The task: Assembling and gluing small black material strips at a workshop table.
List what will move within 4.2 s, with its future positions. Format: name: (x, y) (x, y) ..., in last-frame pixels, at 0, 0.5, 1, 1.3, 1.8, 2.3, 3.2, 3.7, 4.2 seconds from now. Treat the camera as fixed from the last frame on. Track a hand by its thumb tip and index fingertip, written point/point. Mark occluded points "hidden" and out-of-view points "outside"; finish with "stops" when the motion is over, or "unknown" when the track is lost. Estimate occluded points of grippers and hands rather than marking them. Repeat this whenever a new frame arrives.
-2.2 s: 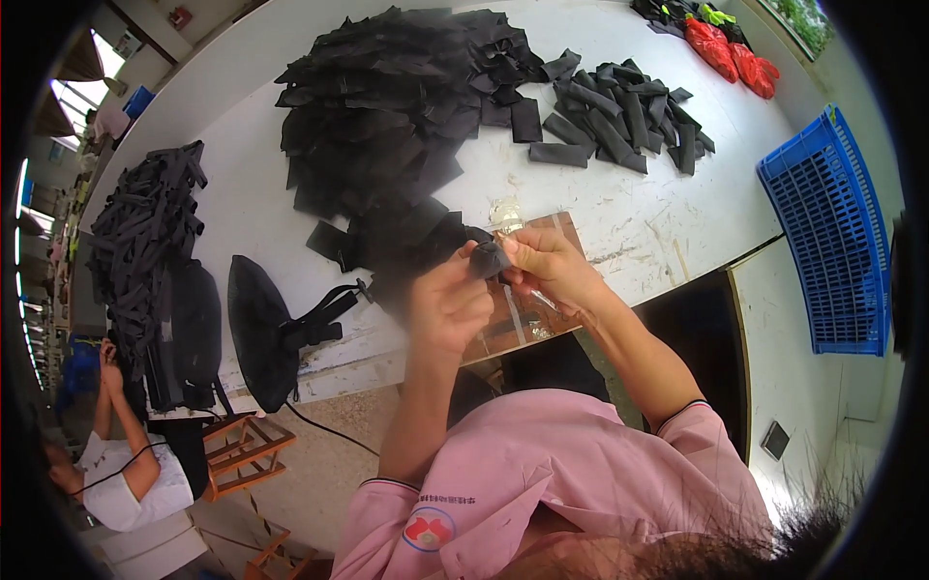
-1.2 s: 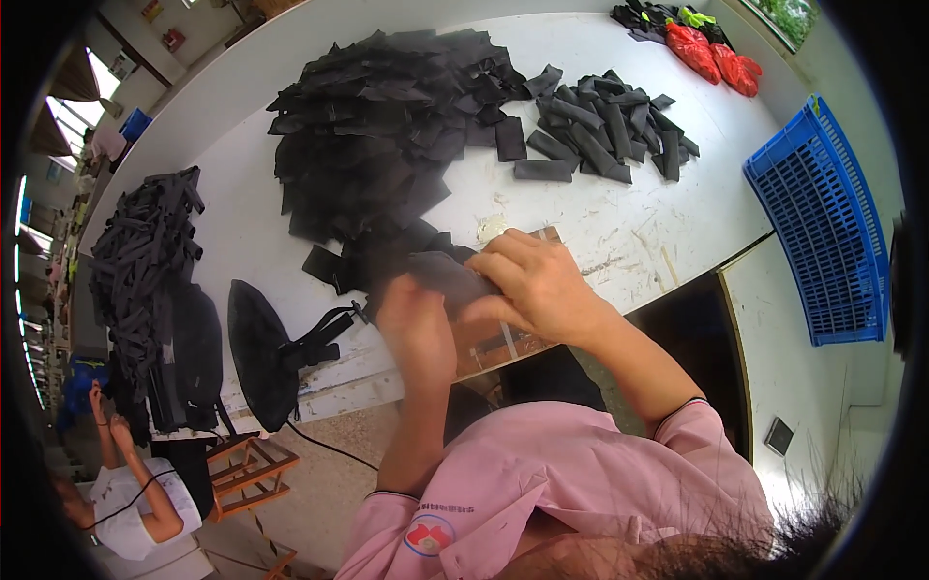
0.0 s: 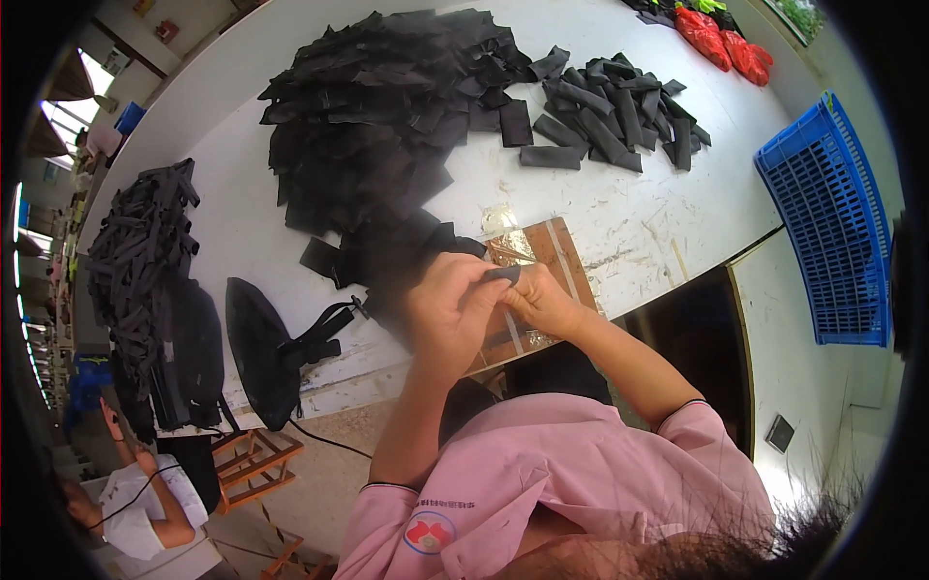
black fabric sleeve: (498, 275) (466, 287) (470, 279) (480, 278) (482, 186) (665, 11) hidden hidden hidden
black fabric sleeve: hidden hidden hidden hidden hidden hidden (432, 314) (498, 363) (498, 334)
left hand: (495, 283)/(491, 269) (425, 290)/(432, 273) (463, 283)/(466, 257) (464, 284)/(470, 266) (409, 291)/(423, 264) (431, 280)/(427, 270) (388, 312)/(394, 314) (445, 336)/(470, 339) (475, 347)/(476, 344)
right hand: (492, 299)/(496, 296) (480, 305)/(506, 294) (484, 303)/(509, 291) (483, 301)/(504, 293) (487, 236)/(486, 262) (666, 43)/(655, 60) (486, 366)/(488, 338) (497, 349)/(492, 347) (499, 338)/(504, 325)

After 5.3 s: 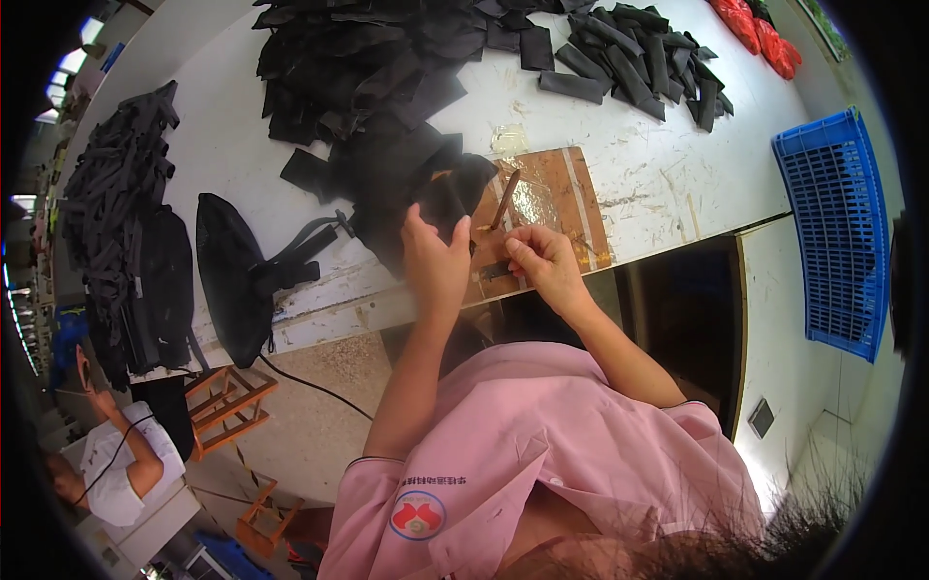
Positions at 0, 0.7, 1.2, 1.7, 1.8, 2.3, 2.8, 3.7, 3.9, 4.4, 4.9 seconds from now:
black fabric sleeve: (495, 270) (503, 277) (521, 306) (502, 254) (497, 273) (480, 246) (505, 258) (489, 180) (511, 186) (493, 184) (493, 194)
left hand: (461, 224)/(422, 209) (508, 309)/(496, 282) (506, 301)/(511, 294) (495, 283)/(488, 277) (492, 275)/(486, 271) (470, 260)/(464, 246) (505, 274)/(500, 244) (461, 185)/(470, 165) (482, 194)/(492, 168) (476, 189)/(476, 165) (475, 198)/(474, 178)
right hand: (510, 242)/(506, 245) (522, 280)/(516, 256) (530, 301)/(527, 294) (502, 301)/(509, 268) (503, 287)/(506, 261) (506, 259)/(508, 267) (525, 250)/(522, 260) (510, 163)/(510, 195) (510, 162)/(512, 191) (496, 182)/(495, 199) (497, 219)/(529, 217)

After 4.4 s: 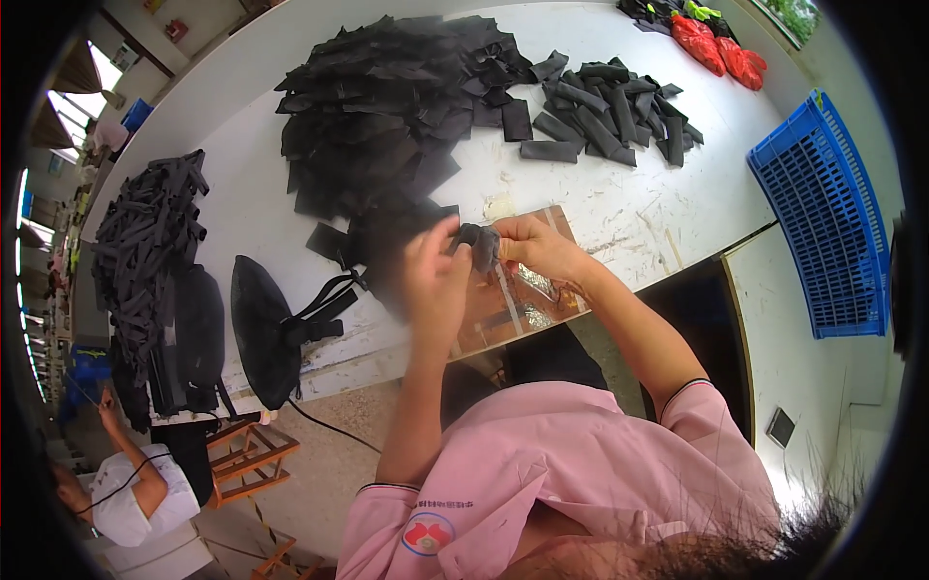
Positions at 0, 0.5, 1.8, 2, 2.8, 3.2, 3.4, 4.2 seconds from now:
black fabric sleeve: hidden hidden hidden (462, 252) (458, 287) (464, 294) (469, 290) (499, 297)
left hand: (465, 251)/(464, 231) (463, 258)/(461, 242) (431, 248)/(440, 241) (449, 261)/(437, 247) (453, 298)/(451, 293) (467, 305)/(450, 297) (472, 314)/(455, 297) (487, 307)/(479, 288)
right hand: (483, 244)/(485, 259) (486, 274)/(513, 271) (485, 249)/(505, 260) (552, 110)/(527, 149) (495, 312)/(501, 314) (491, 309)/(490, 298) (495, 308)/(493, 300) (510, 296)/(515, 301)

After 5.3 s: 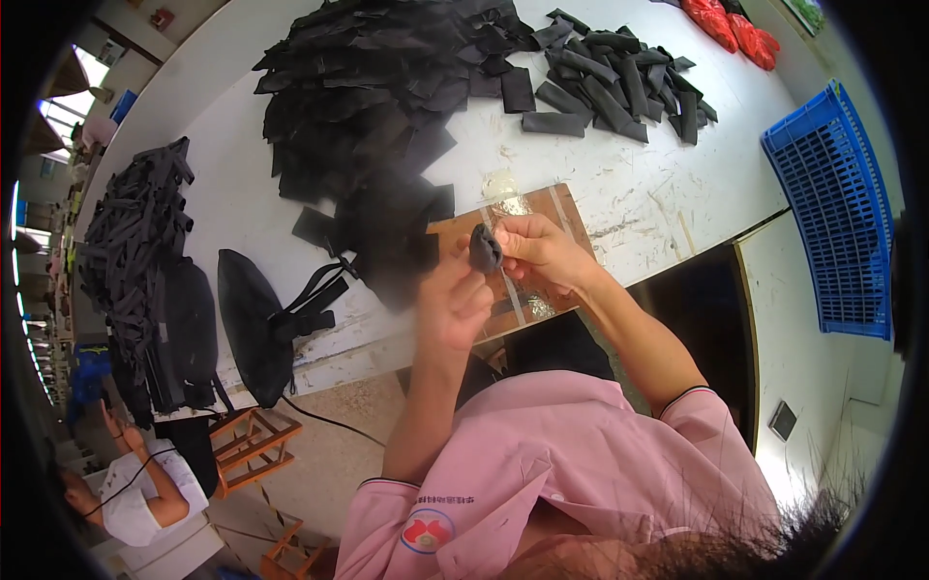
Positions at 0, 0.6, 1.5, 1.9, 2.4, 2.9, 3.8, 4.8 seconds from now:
black fabric sleeve: (485, 248) (474, 251) (464, 250) (466, 247) hidden hidden hidden hidden
black fabric sleeve: hidden hidden hidden hidden hidden (450, 290) (481, 300) (482, 286)
left hand: (461, 251)/(464, 239) (442, 256)/(444, 246) (420, 247)/(434, 230) (423, 242)/(435, 232) (435, 195)/(412, 194) (410, 243)/(414, 240) (467, 331)/(463, 324) (474, 313)/(467, 288)
right hand: (491, 228)/(499, 255) (481, 275)/(486, 246) (483, 267)/(500, 261) (481, 267)/(506, 265) (545, 248)/(542, 280) (474, 307)/(472, 298) (500, 294)/(499, 293) (501, 284)/(502, 299)

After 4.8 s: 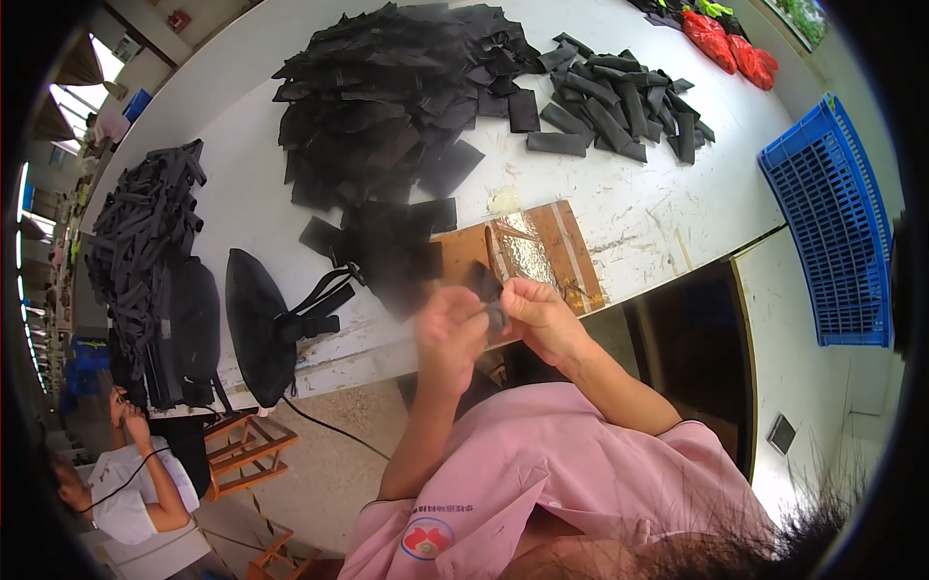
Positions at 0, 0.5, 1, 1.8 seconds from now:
black fabric sleeve: (486, 294) (491, 271) (484, 251) (506, 235)
left hand: (478, 320)/(472, 296) (474, 274)/(474, 261) (473, 256)/(468, 232) (518, 254)/(516, 235)
right hand: (504, 293)/(505, 307) (505, 256)/(513, 271) (494, 239)/(500, 265) (497, 271)/(510, 273)

